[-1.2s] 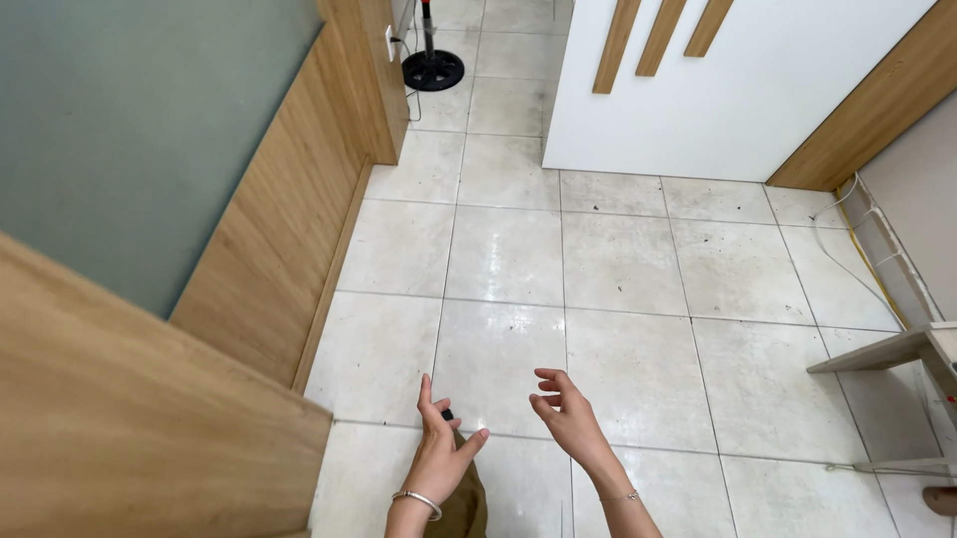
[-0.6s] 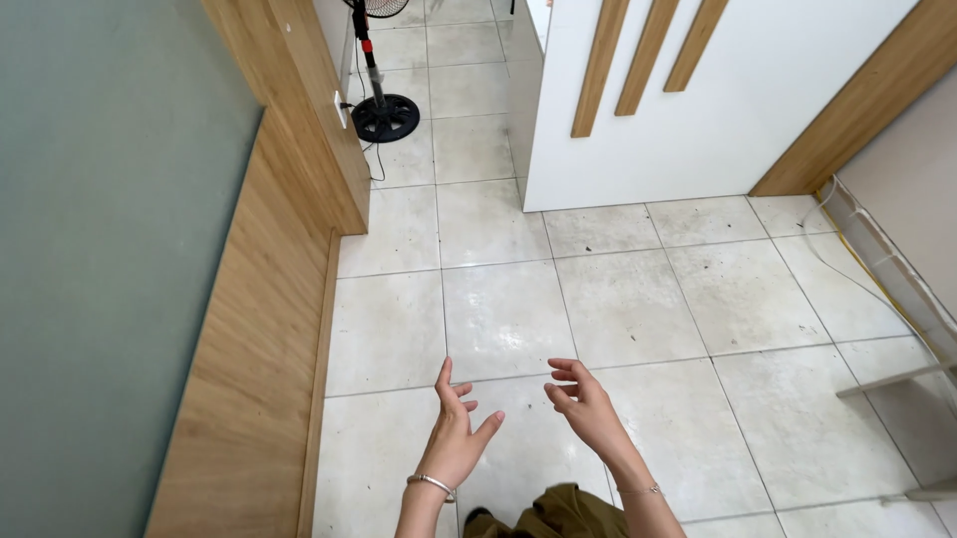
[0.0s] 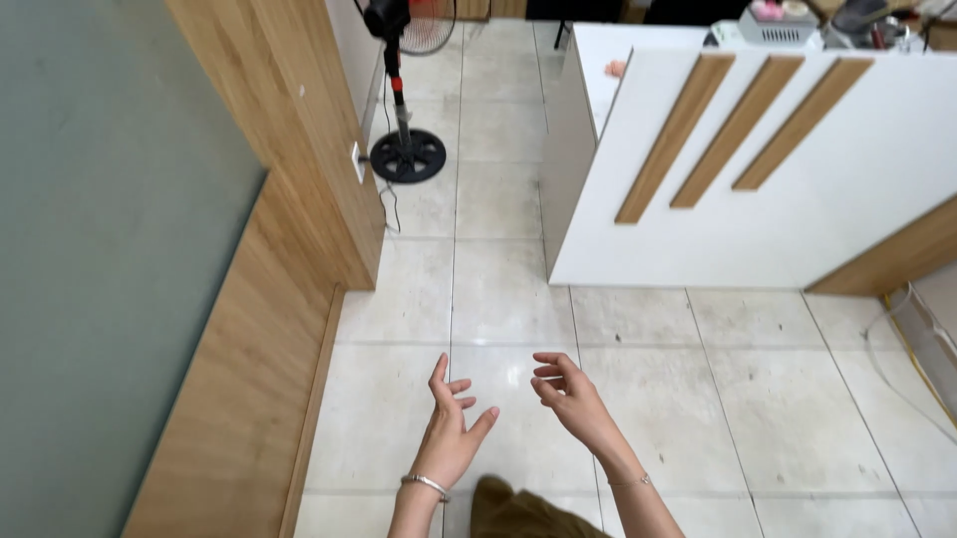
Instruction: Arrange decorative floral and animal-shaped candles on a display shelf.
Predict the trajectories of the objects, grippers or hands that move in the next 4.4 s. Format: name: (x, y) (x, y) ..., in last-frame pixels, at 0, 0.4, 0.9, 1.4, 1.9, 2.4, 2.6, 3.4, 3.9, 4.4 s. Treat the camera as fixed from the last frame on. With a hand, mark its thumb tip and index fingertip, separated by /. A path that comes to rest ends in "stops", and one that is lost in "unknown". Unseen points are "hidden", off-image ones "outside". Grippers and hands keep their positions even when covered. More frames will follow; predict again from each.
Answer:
left hand: (497, 409)/(442, 356) (487, 266)/(443, 234) (458, 108)/(432, 87) (486, 45)/(463, 31) outside outside outside outside outside outside
right hand: (537, 377)/(536, 358) (525, 245)/(525, 236) (497, 106)/(501, 103) (516, 36)/(517, 35) outside outside outside outside outside outside

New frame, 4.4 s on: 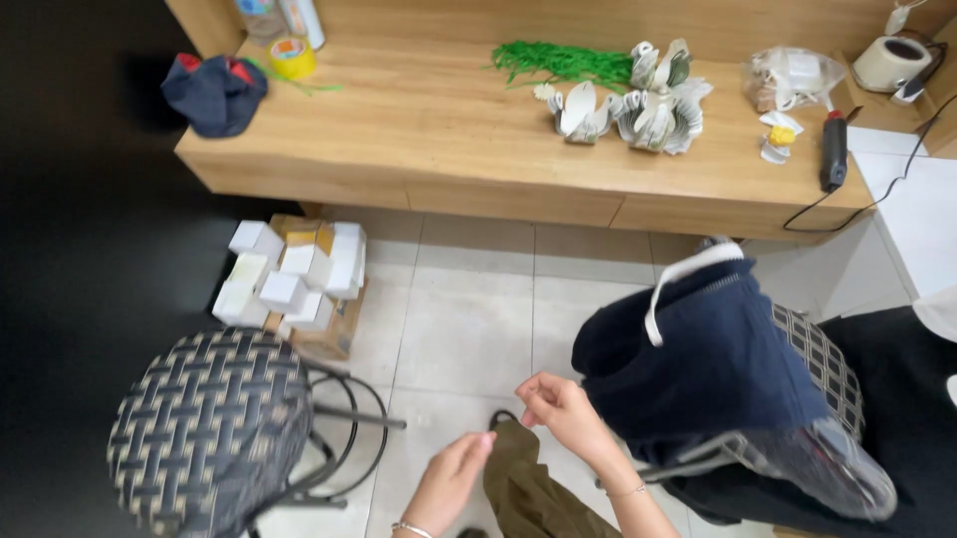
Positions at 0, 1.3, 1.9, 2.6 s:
cream flower-shaped candle: (544, 93) (544, 93) (545, 94) (574, 128)
left hand: (486, 441)/(493, 440) (523, 116)/(521, 108) (548, 115)/(538, 94) (560, 142)/(570, 141)
right hand: (523, 388)/(521, 396) (536, 154)/(538, 157) (543, 165)/(548, 176) (554, 206)/(561, 213)

